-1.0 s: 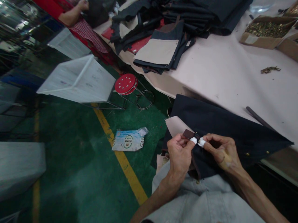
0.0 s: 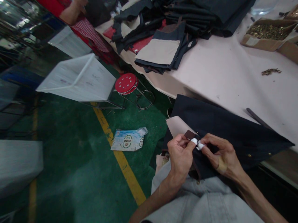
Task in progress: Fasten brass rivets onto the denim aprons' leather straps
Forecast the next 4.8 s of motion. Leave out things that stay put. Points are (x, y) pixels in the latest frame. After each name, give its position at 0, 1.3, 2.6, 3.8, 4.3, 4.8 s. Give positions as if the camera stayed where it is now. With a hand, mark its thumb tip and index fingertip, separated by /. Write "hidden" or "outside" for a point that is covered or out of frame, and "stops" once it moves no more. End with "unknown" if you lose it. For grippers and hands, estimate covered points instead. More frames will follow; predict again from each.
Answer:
dark denim apron with beige pocket and brown leather straps: (210, 134) (210, 134) (208, 136) (211, 137) (210, 137) (203, 135)
left hand: (196, 140)/(194, 140) (201, 142)/(197, 143) (196, 146)/(195, 145) (195, 143)/(193, 146) (202, 150)/(205, 145) (217, 171)/(217, 149)
right hand: (202, 147)/(202, 148) (204, 146)/(206, 146) (204, 147)/(205, 148) (206, 149)/(202, 147) (205, 146)/(204, 146) (212, 142)/(211, 141)

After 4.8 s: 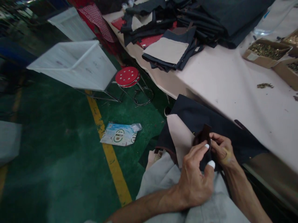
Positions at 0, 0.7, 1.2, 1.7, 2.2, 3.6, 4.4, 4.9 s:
dark denim apron with beige pocket and brown leather straps: (200, 133) (194, 131) (200, 137) (202, 139) (202, 139) (199, 139) stops
left hand: (210, 165)/(212, 145) (202, 152)/(198, 140) (186, 149)/(184, 144) (184, 145)/(183, 132) (183, 144)/(188, 138) (182, 144)/(181, 143) (184, 145)/(183, 145) (184, 144)/(183, 142)
right hand: (207, 140)/(206, 141) (203, 138)/(203, 139) (197, 146)/(196, 146) (195, 149)/(193, 146) (193, 149)/(192, 147) (190, 152)/(189, 150) (189, 149)/(189, 151) (189, 147)/(190, 148)

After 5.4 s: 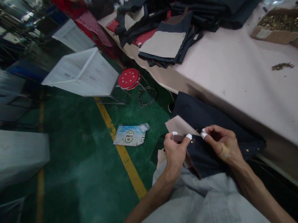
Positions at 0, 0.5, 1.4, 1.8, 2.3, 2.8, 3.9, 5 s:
dark denim apron with beige pocket and brown leather straps: (203, 134) (198, 136) (197, 136) (197, 137) (199, 137) (196, 137) (196, 138) (202, 139)
right hand: (205, 135)/(205, 134) (202, 130)/(196, 131) (198, 135)/(200, 135) (204, 138)/(203, 138) (206, 134)/(205, 134) (205, 139)/(205, 138) (200, 146)/(200, 147) (204, 168)/(209, 146)

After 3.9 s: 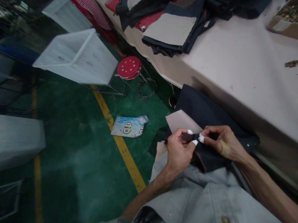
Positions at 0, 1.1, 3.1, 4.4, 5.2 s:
dark denim apron with beige pocket and brown leather straps: (199, 131) (207, 132) (188, 137) (201, 91) (197, 84)
left hand: (195, 144)/(191, 134) (204, 146)/(201, 131) (221, 140)/(233, 125) (255, 81)/(259, 81) (241, 91)/(259, 81)
right hand: (203, 140)/(203, 141) (207, 161)/(214, 140) (237, 141)/(231, 129) (266, 84)/(267, 83) outside

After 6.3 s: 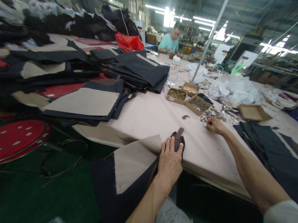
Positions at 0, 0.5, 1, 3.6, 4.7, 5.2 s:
dark denim apron with beige pocket and brown leather straps: (133, 173) (135, 178) (133, 178) (135, 182) (136, 180) (136, 178)
left hand: (177, 158)/(182, 144) (180, 161)/(182, 146) (181, 162)/(182, 146) (181, 170)/(180, 153) (180, 162)/(183, 148) (180, 161)/(182, 148)
right hand: (207, 126)/(209, 128) (185, 141)/(184, 141) (182, 141)/(181, 142) unknown

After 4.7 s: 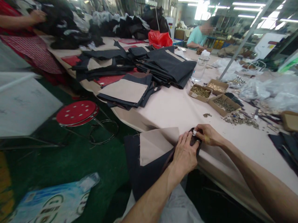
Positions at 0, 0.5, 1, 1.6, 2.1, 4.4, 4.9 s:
dark denim apron with beige pocket and brown leather straps: (155, 156) (154, 155) (153, 155) (152, 154) (152, 160) (185, 177) (143, 137)
right hand: (197, 134)/(196, 135) (198, 134)/(197, 134) (196, 133)/(197, 131) (195, 132)/(199, 131) (200, 135)/(203, 130) (214, 153)/(214, 157) (223, 156)/(220, 158)

